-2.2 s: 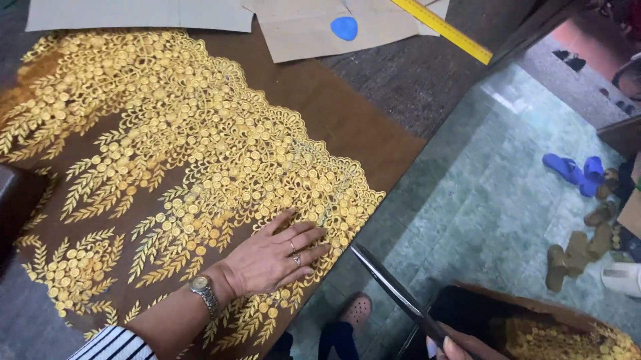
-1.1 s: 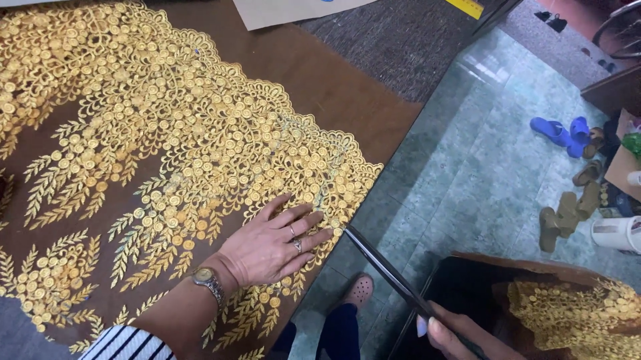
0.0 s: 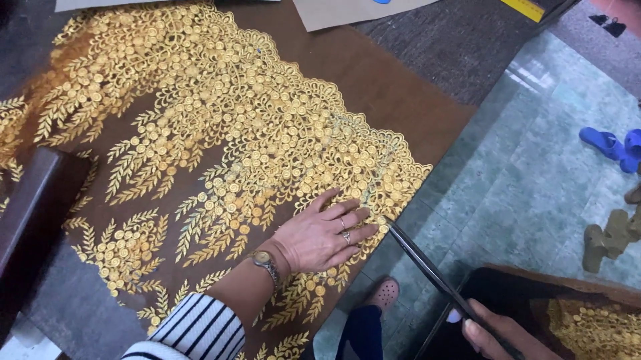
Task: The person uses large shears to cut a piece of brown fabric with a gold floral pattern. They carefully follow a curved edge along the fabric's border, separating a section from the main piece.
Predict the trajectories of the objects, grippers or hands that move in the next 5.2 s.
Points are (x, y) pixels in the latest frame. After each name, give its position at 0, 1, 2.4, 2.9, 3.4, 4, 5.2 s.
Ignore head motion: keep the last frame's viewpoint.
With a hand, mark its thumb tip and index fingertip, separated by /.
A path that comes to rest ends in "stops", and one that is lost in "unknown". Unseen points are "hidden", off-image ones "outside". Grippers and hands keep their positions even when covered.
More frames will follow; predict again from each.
left hand: (359, 253)/(376, 228) (356, 253)/(373, 229) (230, 280)/(246, 255) (245, 285)/(256, 256) (264, 277)/(276, 248) (263, 275)/(277, 254) (354, 237)/(370, 217)
right hand: (469, 337)/(467, 301) (478, 345)/(468, 306) (474, 324)/(453, 326) (472, 323)/(452, 326) (469, 330)/(448, 319) (472, 330)/(452, 314) (478, 337)/(458, 299)

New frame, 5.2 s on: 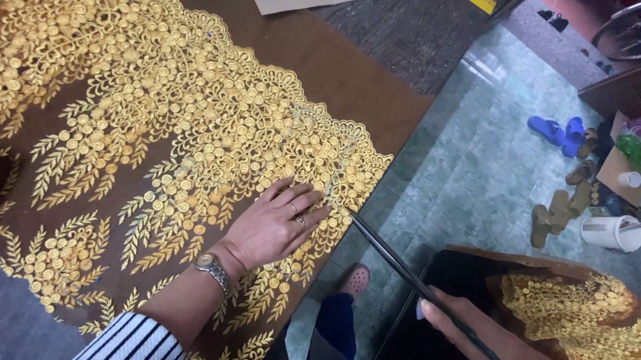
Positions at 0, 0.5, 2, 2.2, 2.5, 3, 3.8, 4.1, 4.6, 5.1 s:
right hand: (432, 323)/(416, 287) (425, 346)/(418, 285) (412, 303)/(433, 320) (413, 303)/(431, 320) (444, 318)/(418, 299) (419, 301)/(427, 322) (414, 297)/(435, 320) (415, 297)/(436, 320) (414, 295)/(441, 321) (410, 292)/(429, 315)

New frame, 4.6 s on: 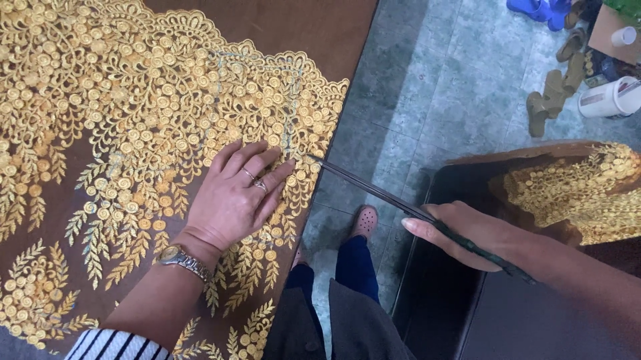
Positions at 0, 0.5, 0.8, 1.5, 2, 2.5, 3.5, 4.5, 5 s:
large shears with dark green handles: (418, 213) (412, 208) (412, 207) (415, 210) (401, 206) (398, 206) (472, 84) outside (378, 13)
left hand: (282, 189)/(295, 165) (282, 188)/(295, 163) (283, 188)/(295, 163) (283, 187)/(295, 162) (284, 187)/(296, 161) (284, 186)/(296, 161) (288, 195)/(294, 161) (283, 146)/(258, 118) (292, 160)/(278, 156)
right hand: (407, 223)/(440, 239) (402, 220)/(427, 237) (401, 218)/(422, 234) (405, 222)/(424, 242) (390, 217)/(415, 234) (387, 217)/(418, 233) (465, 101)/(483, 115) outside (391, 12)/(399, 41)

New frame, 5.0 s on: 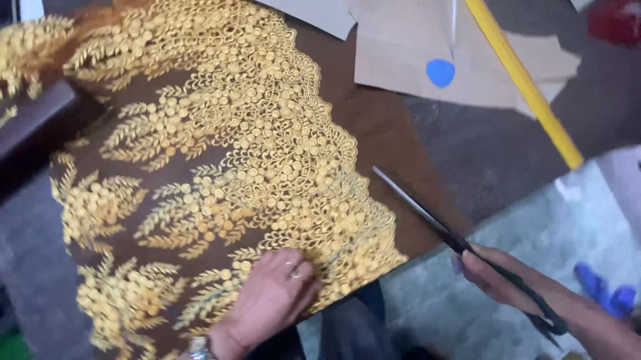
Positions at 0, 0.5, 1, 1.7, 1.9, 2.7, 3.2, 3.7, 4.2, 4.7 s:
large shears with dark green handles: (459, 245) outside outside outside outside outside (272, 348) (245, 349) (250, 341) (245, 338)
brown fabric with gold floral embroidery: (210, 160) (210, 160) (210, 160) (210, 160) (237, 147) (236, 145) (238, 145) (238, 146) (250, 154) (239, 150)
left hand: (322, 284)/(317, 271) (319, 278)/(332, 266) (309, 285)/(322, 275) (310, 280)/(324, 270) (310, 275)/(331, 279) (302, 268)/(317, 274) (301, 272)/(312, 271) (296, 267)/(308, 268) (300, 265)/(304, 268) (300, 261)/(300, 263)
right hand: (466, 255)/(458, 273) outside outside outside outside outside (236, 359)/(259, 345) (229, 330)/(262, 311) (241, 337)/(235, 334) (242, 333)/(222, 340)

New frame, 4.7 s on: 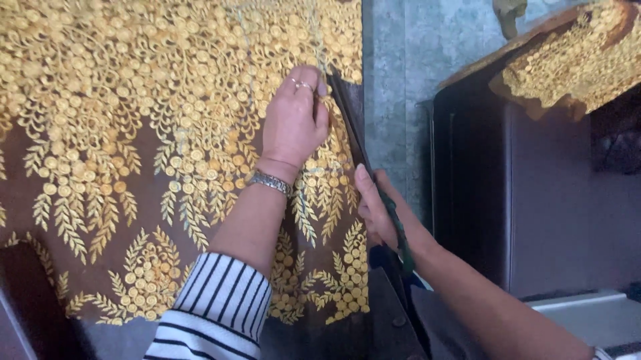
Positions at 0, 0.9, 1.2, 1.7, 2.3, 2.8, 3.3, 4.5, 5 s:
large shears with dark green handles: (363, 168) (351, 159) (349, 155) (350, 154) (348, 152) (347, 151) (347, 150) (341, 127) (340, 126)
brown fabric with gold floral embroidery: (160, 105) (146, 99) (149, 96) (148, 96) (149, 99) (148, 101) (149, 101) (144, 99) (143, 99)
right hand: (357, 166)/(354, 194) (347, 161)/(332, 162) (342, 152)/(323, 158) (342, 155)/(331, 179) (342, 154)/(327, 178) (337, 147)/(341, 192) (332, 146)/(335, 191) (323, 128)/(321, 168) (322, 123)/(325, 172)

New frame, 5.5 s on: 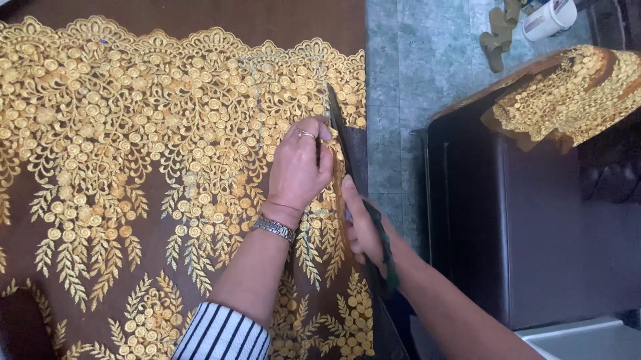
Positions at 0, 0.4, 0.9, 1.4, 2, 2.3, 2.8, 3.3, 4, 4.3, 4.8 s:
large shears with dark green handles: (354, 175) (348, 164) (348, 164) (348, 161) (347, 159) (349, 161) (346, 146) (345, 147) (341, 133) (342, 134) (397, 138)
brown fabric with gold floral embroidery: (160, 150) (159, 150) (159, 149) (159, 151) (158, 153) (159, 154) (158, 156) (157, 157) (155, 152) (157, 150) (163, 172)
left hand: (322, 146)/(325, 142) (323, 147)/(326, 142) (322, 147)/(326, 142) (322, 148)/(326, 144) (324, 150)/(328, 146) (324, 150)/(327, 146) (325, 152)/(328, 148) (326, 152)/(328, 147) (322, 149)/(326, 146) (324, 147)/(326, 144) (338, 145)/(332, 130)
right hand: (340, 176)/(341, 217) (336, 165)/(326, 202) (331, 158)/(339, 207) (332, 162)/(337, 207) (335, 159)/(336, 202) (339, 162)/(344, 206) (336, 146)/(340, 195) (330, 148)/(330, 192) (330, 132)/(329, 177) (331, 138)/(325, 172) (393, 106)/(406, 162)

